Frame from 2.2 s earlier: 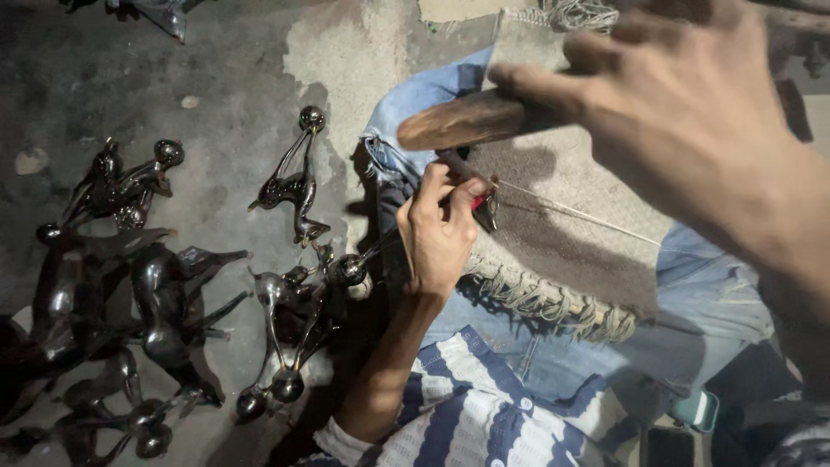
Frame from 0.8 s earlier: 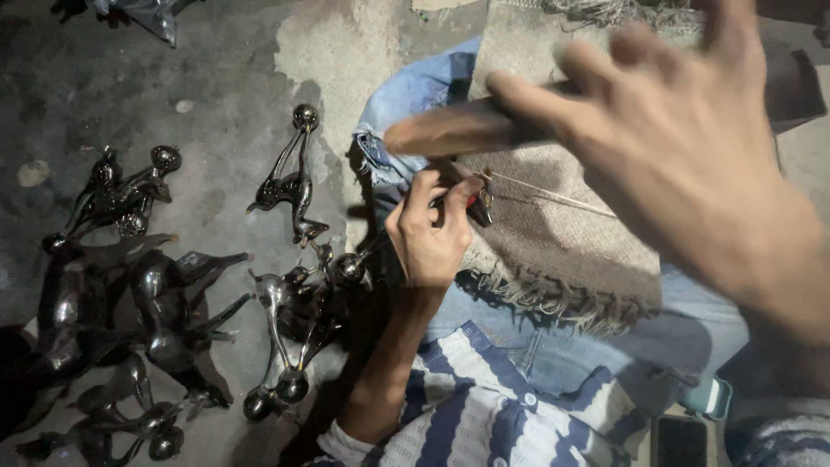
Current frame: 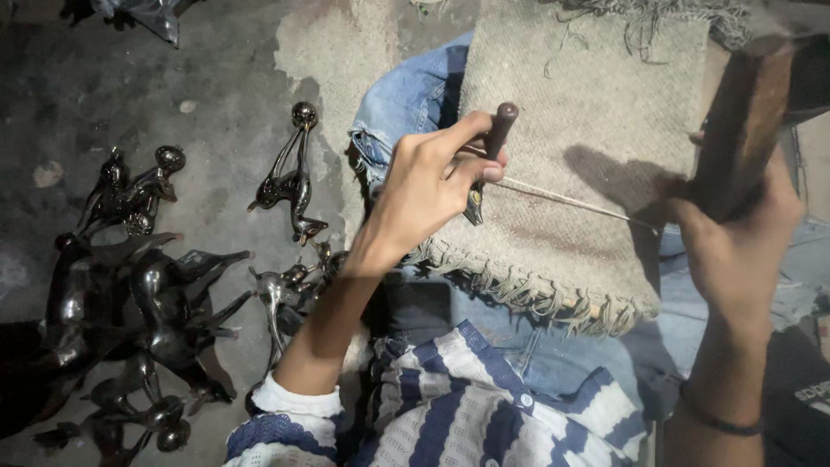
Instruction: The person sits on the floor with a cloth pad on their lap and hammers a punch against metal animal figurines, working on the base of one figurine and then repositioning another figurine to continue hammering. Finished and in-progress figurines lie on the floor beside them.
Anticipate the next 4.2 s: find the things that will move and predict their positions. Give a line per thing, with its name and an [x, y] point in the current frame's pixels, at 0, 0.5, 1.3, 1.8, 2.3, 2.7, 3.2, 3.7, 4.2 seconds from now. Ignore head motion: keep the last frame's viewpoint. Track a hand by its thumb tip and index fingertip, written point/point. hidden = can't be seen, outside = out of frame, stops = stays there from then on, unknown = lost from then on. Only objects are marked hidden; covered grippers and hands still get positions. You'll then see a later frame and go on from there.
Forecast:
wooden striking block: [742, 130] [688, 82] [650, 85] [669, 58] [633, 81] [602, 44] [587, 79] [645, 168] [629, 113]
metal punch with red tip: [497, 137] [494, 136] [495, 140] [494, 135] [491, 130] [487, 129] [481, 131] [436, 136] [444, 118]
left hand: [484, 158]/[500, 129] [483, 152]/[498, 127] [479, 153]/[498, 131] [477, 150]/[493, 128] [478, 149]/[491, 128] [476, 145]/[490, 124] [474, 150]/[486, 137] [458, 154]/[451, 130] [466, 143]/[458, 106]
right hand: [670, 193]/[707, 137] [663, 135]/[682, 76] [650, 120]/[639, 60] [638, 117]/[652, 54] [632, 107]/[610, 57] [600, 88]/[598, 22] [598, 92]/[560, 47] [580, 190]/[605, 129] [628, 171]/[649, 89]

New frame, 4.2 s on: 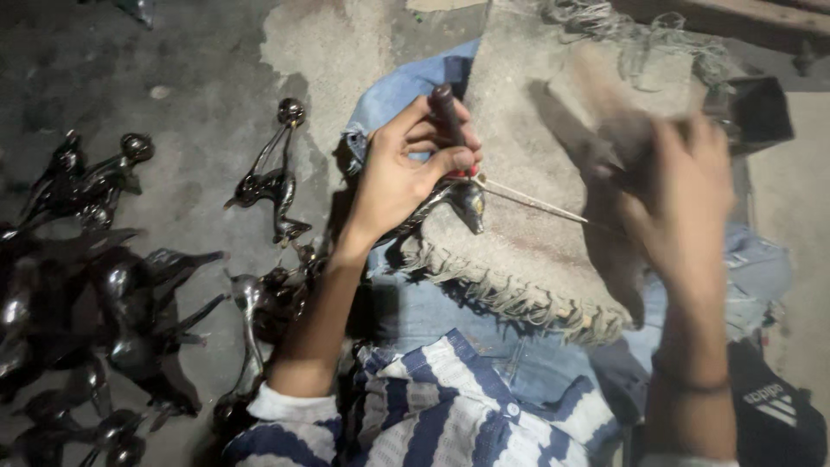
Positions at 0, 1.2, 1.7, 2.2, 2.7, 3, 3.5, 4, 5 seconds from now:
wooden striking block: [625, 136] [591, 128] stops
metal punch with red tip: [453, 127] [538, 200] [535, 205] [530, 210] [531, 216] [531, 220] [534, 220] [535, 219] [499, 153]
left hand: [473, 153]/[468, 117] [414, 203]/[420, 183] [407, 207]/[416, 188] [404, 206]/[411, 189] [406, 207]/[412, 188] [405, 208]/[411, 189] [404, 210]/[411, 192] [401, 209]/[410, 190] [475, 173]/[494, 123]
right hand: [620, 191]/[646, 115] [489, 194]/[522, 180] [487, 195]/[521, 172] [482, 203]/[507, 191] [487, 217]/[510, 210] [486, 220]/[515, 217] [488, 219]/[526, 214] [486, 217]/[529, 217] [494, 177]/[498, 100]

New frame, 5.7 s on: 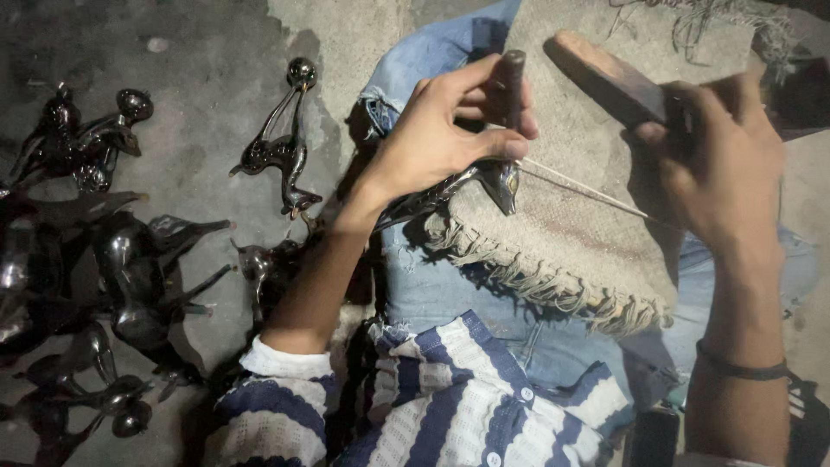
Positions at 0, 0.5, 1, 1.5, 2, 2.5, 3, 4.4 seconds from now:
wooden striking block: [642, 101] [761, 127] [691, 84] [651, 102] [809, 45] [661, 93] outside [808, 28]
metal punch with red tip: [514, 99] [532, 109] [539, 107] [534, 115] [532, 110] [520, 117] [518, 116] [513, 128]
left hand: [534, 148]/[530, 105] [530, 129]/[547, 102] [530, 121]/[559, 99] [525, 128]/[540, 123] [524, 125]/[546, 108] [509, 123]/[533, 99] [501, 129]/[525, 112] [496, 139]/[523, 106]
right hand: [647, 136]/[682, 107] [752, 123]/[739, 119] [704, 140]/[702, 59] [688, 120]/[668, 74] [746, 78]/outside [680, 137]/[657, 46] [735, 49]/outside [690, 121]/[702, 31]

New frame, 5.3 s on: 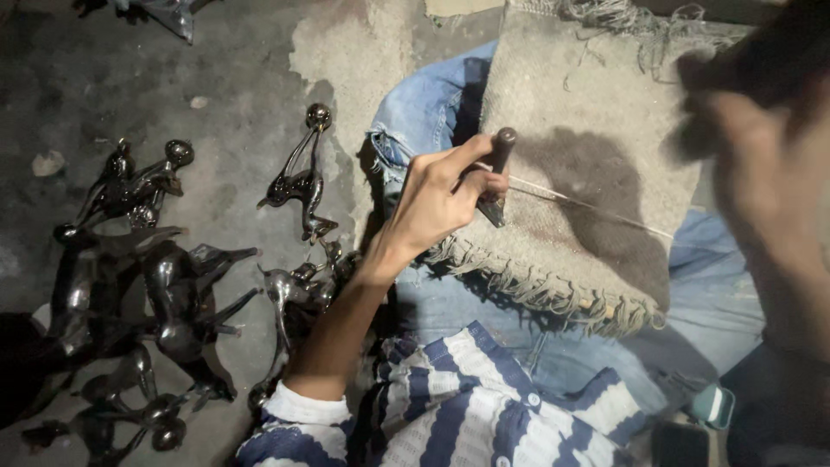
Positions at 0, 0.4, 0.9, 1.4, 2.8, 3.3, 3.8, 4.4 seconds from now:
wooden striking block: [765, 65] [644, 123] [756, 75] [650, 119] [707, 110] [663, 101] [609, 154] [591, 158]
metal punch with red tip: [499, 160] [499, 166] [500, 175] [495, 177] [488, 188] [484, 193] stops
left hand: [485, 170]/[502, 144] [488, 172]/[503, 147] [488, 183]/[503, 155] [489, 187]/[497, 167] [481, 199]/[487, 190] [489, 200]/[487, 193] stops
right hand: [721, 76]/[717, 39] [713, 119]/[716, 78] [703, 101]/outside [664, 152]/[661, 134] [652, 137]/[601, 112] [670, 128]/[648, 98] [658, 135]/[659, 97] [616, 153]/[566, 116]

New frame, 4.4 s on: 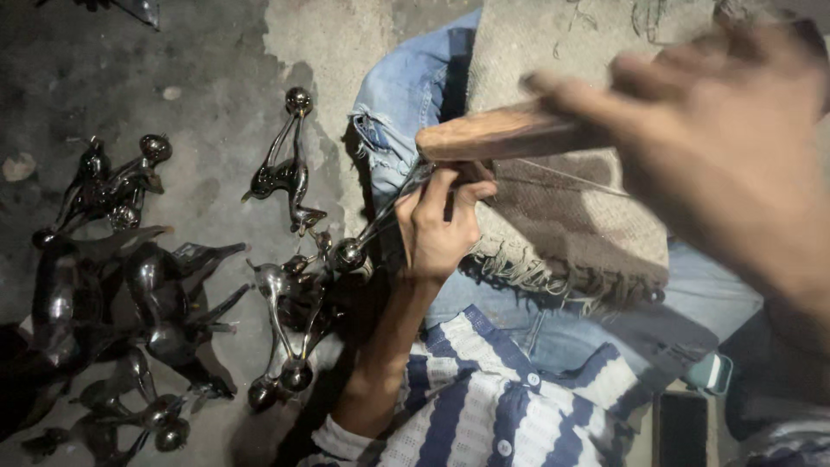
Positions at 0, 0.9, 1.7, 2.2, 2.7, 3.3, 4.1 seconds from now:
wooden striking block: [584, 123] [717, 61] [620, 9] [611, 2] [563, 46] outside [560, 51]
metal punch with red tip: [469, 169] [457, 123] [454, 128] [454, 129] [461, 136] [452, 132] [456, 153]
left hand: [477, 175]/[473, 175] [465, 134]/[456, 123] [462, 142]/[455, 134] [462, 143]/[457, 136] [468, 141]/[463, 137] [467, 141]/[460, 136] [464, 152]/[460, 151]
right hand: [610, 117]/[556, 78] [623, 106]/[697, 25] [532, 31]/[524, 10] [568, 18]/[565, 12] [617, 12]/[509, 3] [600, 23]/outside [595, 32]/[525, 16]

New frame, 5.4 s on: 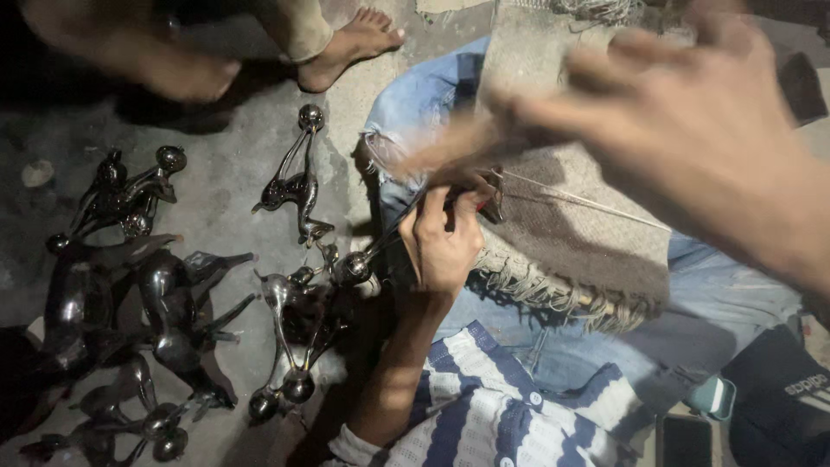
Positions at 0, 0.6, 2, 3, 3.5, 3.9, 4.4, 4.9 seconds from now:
wooden striking block: [551, 123] [532, 121] [540, 124] [605, 167] [739, 153] [762, 132] [669, 164] [648, 149]
metal punch with red tip: [464, 182] [462, 187] [469, 189] [419, 188] [517, 167] [524, 164] [533, 176] [509, 177]
dark metal animal figurine with ball: [424, 198] [424, 198] [424, 198] [424, 198] [461, 208] stops
left hand: [474, 186]/[471, 182] [467, 195]/[467, 188] [476, 201]/[474, 191] [438, 181]/[439, 172] [509, 178]/[526, 153] [506, 177]/[528, 154] [514, 191]/[537, 166] [499, 188]/[515, 162]
right hand: [599, 117]/[519, 94] [553, 110]/[479, 81] [555, 128]/[492, 90] [626, 187]/[579, 118] [669, 205]/[715, 182] [681, 176]/[736, 112] [660, 178]/[656, 140] [646, 207]/[665, 133]

